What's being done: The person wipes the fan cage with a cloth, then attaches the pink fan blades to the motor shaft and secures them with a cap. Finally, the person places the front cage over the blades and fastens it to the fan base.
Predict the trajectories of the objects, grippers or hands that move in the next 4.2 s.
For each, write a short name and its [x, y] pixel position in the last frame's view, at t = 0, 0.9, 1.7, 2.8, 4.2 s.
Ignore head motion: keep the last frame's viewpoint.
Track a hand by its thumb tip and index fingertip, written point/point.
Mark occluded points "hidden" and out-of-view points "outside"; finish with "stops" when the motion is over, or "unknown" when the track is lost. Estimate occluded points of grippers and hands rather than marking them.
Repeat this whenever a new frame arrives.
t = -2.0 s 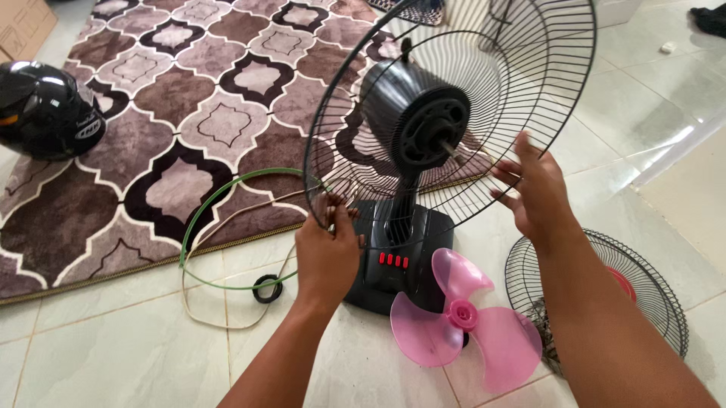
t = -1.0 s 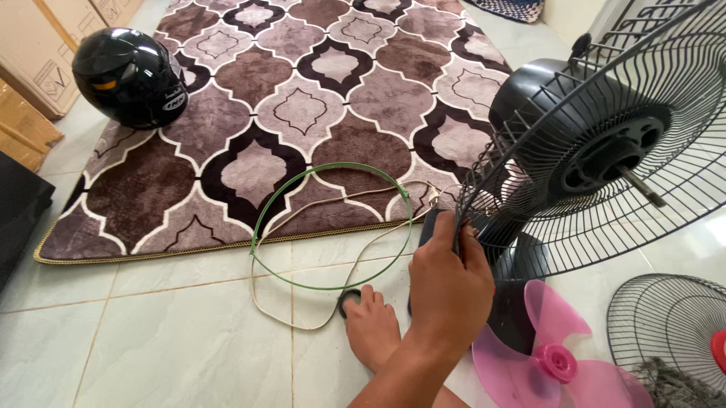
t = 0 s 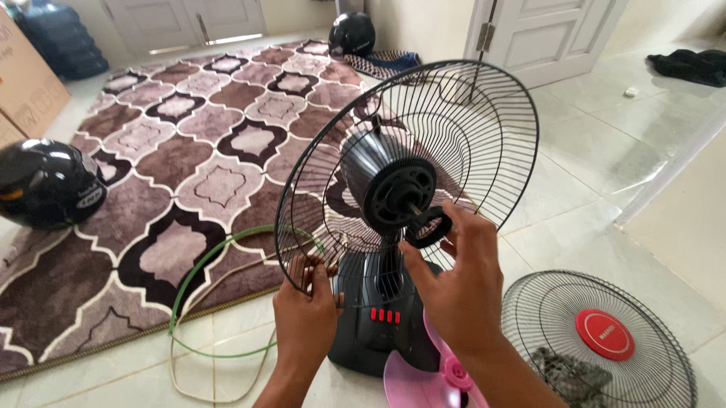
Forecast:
black plastic locking ring: [428, 227] [406, 197] [406, 196] [403, 194] [401, 201]
right hand: [403, 248]/[446, 205] [395, 189]/[428, 215] [474, 207]/[432, 223] [384, 223]/[425, 168] [379, 213]/[418, 177]

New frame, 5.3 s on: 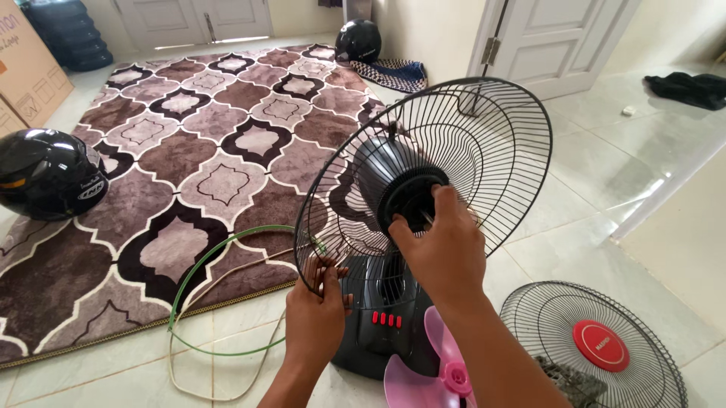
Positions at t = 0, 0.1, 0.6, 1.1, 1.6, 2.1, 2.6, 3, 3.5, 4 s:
left hand: [333, 269]/[339, 269] [333, 270]/[339, 269] [332, 271]/[340, 273] [334, 270]/[340, 273] [333, 270]/[339, 270] [333, 269]/[339, 270] [333, 268]/[340, 271] [336, 271]/[341, 271] [374, 347]/[351, 336] [401, 399]/[392, 387]
right hand: [396, 220]/[433, 190] [396, 219]/[436, 187] [395, 199]/[428, 177] [396, 213]/[442, 186] [396, 210]/[442, 196] [402, 203]/[443, 198] [405, 200]/[443, 197] [427, 192]/[452, 200] [477, 351]/[486, 350] [448, 391]/[462, 367]

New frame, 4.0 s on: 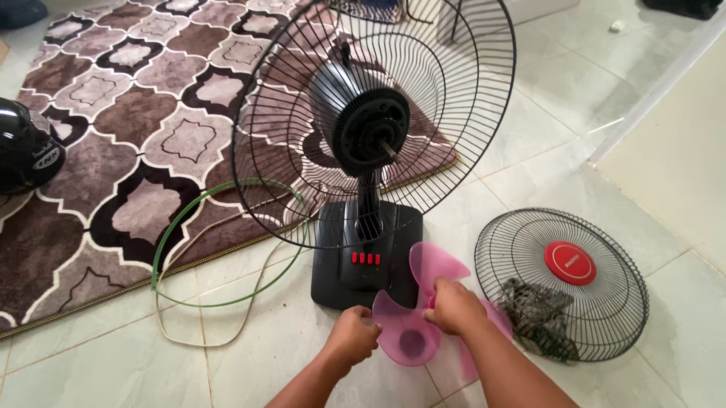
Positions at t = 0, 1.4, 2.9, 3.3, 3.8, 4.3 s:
pink fan blades: [436, 308] [465, 200] [406, 183] [399, 178] [386, 168] [366, 152]
left hand: [381, 326]/[373, 318] [373, 154]/[376, 129] [370, 153]/[378, 132] [373, 150]/[375, 132] [360, 165]/[366, 130] [250, 156]/[227, 119]
right hand: [424, 316]/[437, 294] [474, 218]/[479, 179] [435, 212]/[448, 175] [428, 205]/[445, 176] [422, 195]/[445, 167] [396, 186]/[427, 157]

